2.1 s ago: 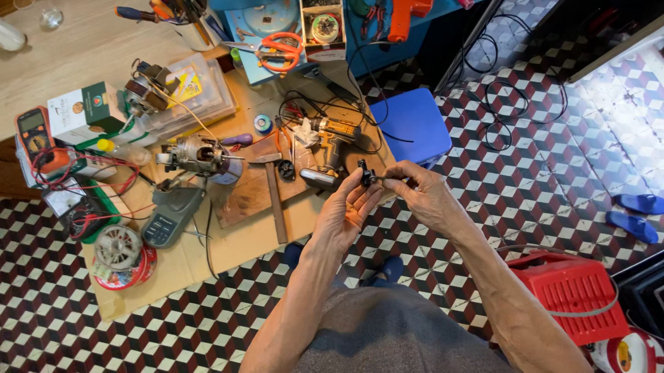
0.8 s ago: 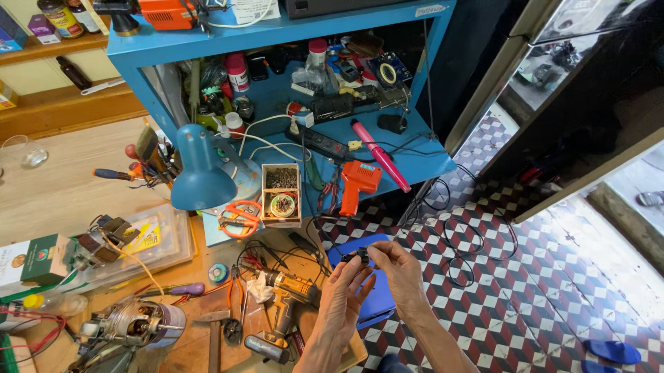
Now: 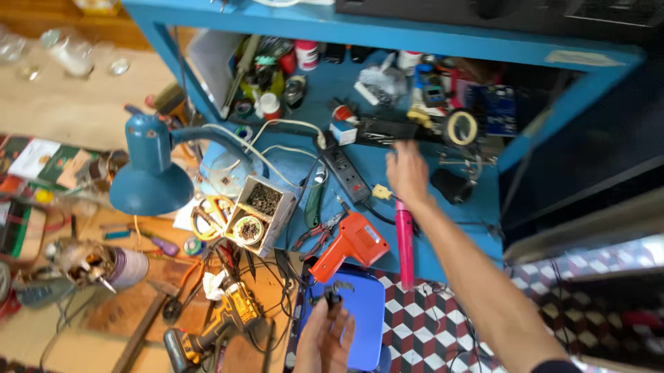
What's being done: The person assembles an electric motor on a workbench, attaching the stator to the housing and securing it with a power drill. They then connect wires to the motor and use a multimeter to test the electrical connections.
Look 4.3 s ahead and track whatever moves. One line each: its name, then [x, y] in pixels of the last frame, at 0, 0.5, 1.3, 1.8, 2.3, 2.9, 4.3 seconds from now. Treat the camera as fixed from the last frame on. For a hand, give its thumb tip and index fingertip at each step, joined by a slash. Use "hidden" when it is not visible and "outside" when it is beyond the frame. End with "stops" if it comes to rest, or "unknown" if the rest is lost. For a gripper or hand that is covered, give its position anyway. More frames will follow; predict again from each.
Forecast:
small black motor part with metal bracket: [332, 296] [338, 314] outside outside outside outside outside
black rectangular tray of bits: [386, 132] [385, 113] [317, 240] [149, 329] [150, 291] [136, 282] [81, 289]
left hand: [319, 307]/[329, 300] [329, 326]/[332, 316] outside outside outside outside outside
right hand: [390, 155]/[395, 146] [395, 110]/[393, 107] [324, 236]/[334, 223] [160, 328]/[173, 316] [164, 295]/[176, 266] [145, 292]/[154, 289] [98, 298]/[106, 299]

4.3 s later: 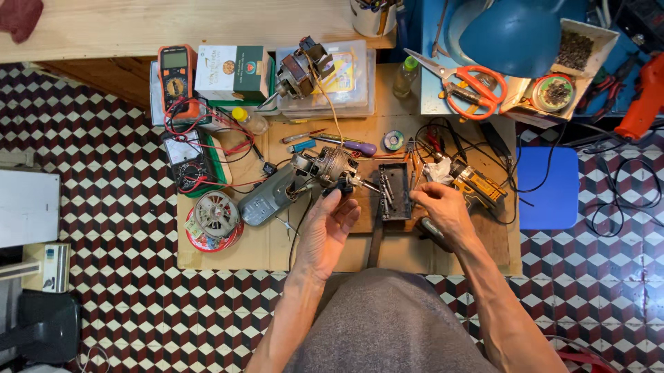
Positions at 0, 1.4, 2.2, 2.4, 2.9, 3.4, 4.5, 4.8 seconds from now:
small black motor part with metal bracket: [341, 188] [389, 185] [402, 189] [403, 191] [407, 195] [417, 195] [438, 170] [439, 174]
small silver socket bit: hidden [411, 195] [420, 194] [421, 195] [423, 198] [435, 200] hidden hidden
left hand: [333, 196]/[339, 189] [378, 192]/[384, 188] [393, 199]/[396, 188] [396, 201]/[399, 189] [403, 206]/[406, 194] [409, 203]/[414, 193] [437, 176]/[436, 167] [440, 179]/[440, 168]
right hand: [412, 194]/[412, 195] [431, 204]/[427, 195] [435, 198]/[428, 191] [435, 197]/[429, 192] [435, 201]/[429, 199] [449, 201]/[435, 207] [460, 170]/[447, 185] [458, 174]/[450, 190]

